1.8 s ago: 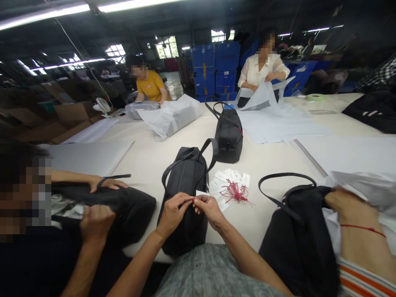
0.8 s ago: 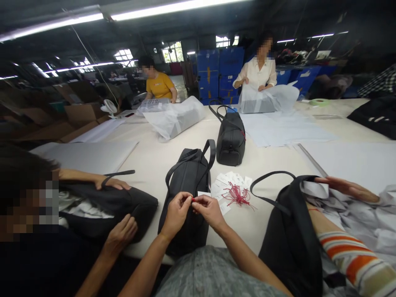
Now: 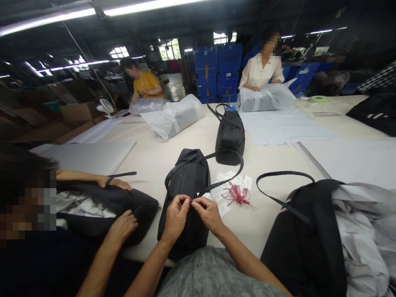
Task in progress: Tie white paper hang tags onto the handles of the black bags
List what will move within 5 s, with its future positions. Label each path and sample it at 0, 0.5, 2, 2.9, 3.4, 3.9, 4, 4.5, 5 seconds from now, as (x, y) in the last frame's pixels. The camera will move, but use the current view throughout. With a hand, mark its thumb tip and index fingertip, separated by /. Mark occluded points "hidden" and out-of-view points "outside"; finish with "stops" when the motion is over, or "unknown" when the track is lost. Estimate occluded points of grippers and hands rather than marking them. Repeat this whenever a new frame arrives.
white hang tag with red string: (204, 196) (203, 197) (200, 197) (205, 199) (204, 197) (205, 201) (205, 197) (202, 200) (220, 212)
left hand: (188, 199)/(188, 199) (186, 198)/(186, 198) (188, 213)/(188, 216) (185, 216)/(177, 225) unknown
right hand: (193, 203)/(190, 203) (192, 202)/(189, 204) (192, 214)/(191, 218) (195, 219)/(190, 222) (186, 218)/(185, 215) (183, 215)/(183, 214) (186, 214)/(185, 214) (200, 208)/(202, 196) (218, 214)/(215, 218)

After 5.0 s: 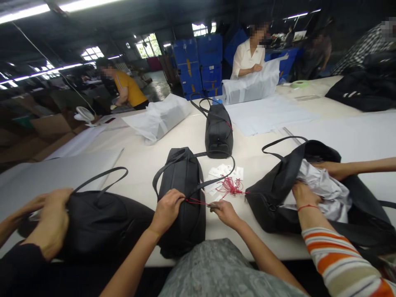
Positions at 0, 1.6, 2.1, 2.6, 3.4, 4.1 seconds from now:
black handbag: (182, 196) (182, 196) (176, 173) (184, 144) (191, 116) (192, 115)
black handbag: (218, 130) (218, 130) (218, 130) (214, 130) (213, 110) (213, 110)
white hang tag with red string: (212, 206) (201, 197) (201, 197) (201, 197) (201, 197) hidden
left hand: (182, 197)/(185, 199) (163, 210)/(154, 200) unknown
right hand: (211, 208)/(208, 213) (205, 218)/(207, 195) (186, 197)/(192, 174) (219, 147)/(230, 135) (218, 134)/(220, 131) (223, 165)/(223, 165)

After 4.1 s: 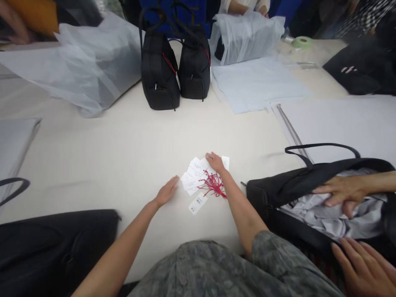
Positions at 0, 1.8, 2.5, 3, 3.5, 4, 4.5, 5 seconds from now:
white hang tag with red string: (197, 204) (197, 204) (203, 209) (207, 213) (212, 219) (215, 206) (180, 227) (126, 260)
left hand: (178, 185)/(179, 179) (157, 249)/(161, 237) (133, 285)/(144, 274) (180, 242)/(180, 224) (209, 224)/(207, 214) (218, 211)/(214, 204) (216, 213)/(213, 215) (108, 250)/(114, 240)
right hand: (207, 157)/(206, 155) (217, 217)/(219, 211) (207, 211)/(204, 207) unknown

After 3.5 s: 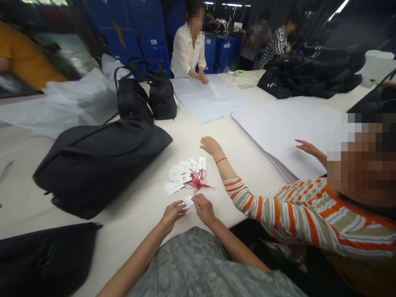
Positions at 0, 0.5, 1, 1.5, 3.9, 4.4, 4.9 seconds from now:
white hang tag with red string: (188, 202) (192, 195) (161, 217) (109, 254) hidden hidden (63, 242)
open black bag stuffed with paper: (102, 165) (102, 165) (102, 165) (102, 165) outside (6, 253) (6, 253)
black handbag with striped trim: (46, 262) (46, 262) (46, 262) (46, 262) (46, 262) (106, 135) (144, 157)
left hand: (185, 207)/(184, 202) (195, 198)/(191, 195) (194, 201)/(192, 204) (91, 242)/(96, 237) unknown
right hand: (193, 191)/(195, 189) (198, 191)/(193, 188) (199, 190)/(195, 188) (192, 193)/(190, 186) (46, 189)/(36, 189) (74, 143)/(80, 147) (143, 117)/(137, 115)

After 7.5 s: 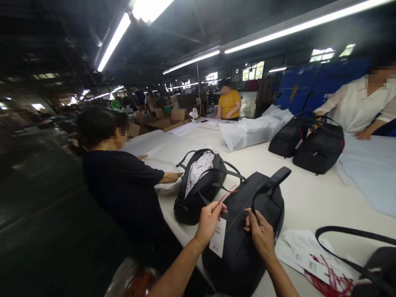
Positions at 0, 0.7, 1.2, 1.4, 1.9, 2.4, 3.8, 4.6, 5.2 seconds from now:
white hang tag with red string: (218, 237) outside (262, 295) (263, 292) (260, 291) (271, 280) (273, 276) (268, 278) (270, 264)
black handbag with striped trim: (244, 233) (248, 224) stops
left hand: (222, 204)/(227, 210) (278, 277)/(265, 271) (279, 271)/(273, 268) (279, 265)/(272, 262) (274, 256)/(265, 252) (273, 258)/(270, 258) (251, 228)/(246, 229) (256, 239)/(252, 237) (269, 231)/(262, 225)
right hand: (250, 212)/(245, 210) (267, 276)/(261, 262) (278, 263)/(271, 260) (277, 258)/(276, 260) (286, 257)/(279, 259) (278, 258)/(271, 255) (269, 242)/(262, 247) (269, 242)/(260, 240) (274, 231)/(268, 227)

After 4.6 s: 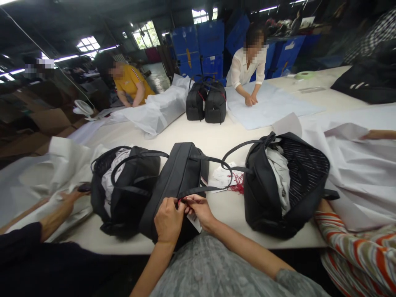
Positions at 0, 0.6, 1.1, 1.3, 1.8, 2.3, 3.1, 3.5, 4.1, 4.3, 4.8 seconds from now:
white hang tag with red string: (194, 221) (193, 211) (193, 209) (192, 210) (191, 212) (192, 212) (192, 208) (192, 211) (191, 210) (191, 210) (186, 216)
left hand: (180, 202)/(179, 203) (184, 190)/(182, 189) (184, 188)/(182, 189) (183, 188)/(181, 185) (183, 188)/(183, 190) (185, 189)/(186, 192) (183, 192)/(183, 193) (181, 193)/(182, 194) (178, 192)/(181, 190) (178, 190)/(180, 191) (178, 194)/(179, 194)
right hand: (187, 198)/(184, 201) (188, 187)/(187, 187) (182, 187)/(179, 186) (181, 189)/(178, 186) (180, 189)/(178, 183) (181, 191)/(177, 185) (191, 195)/(189, 187) (178, 182)/(179, 183) (182, 183)/(183, 183) (185, 182)/(185, 184) (185, 191)/(188, 192)

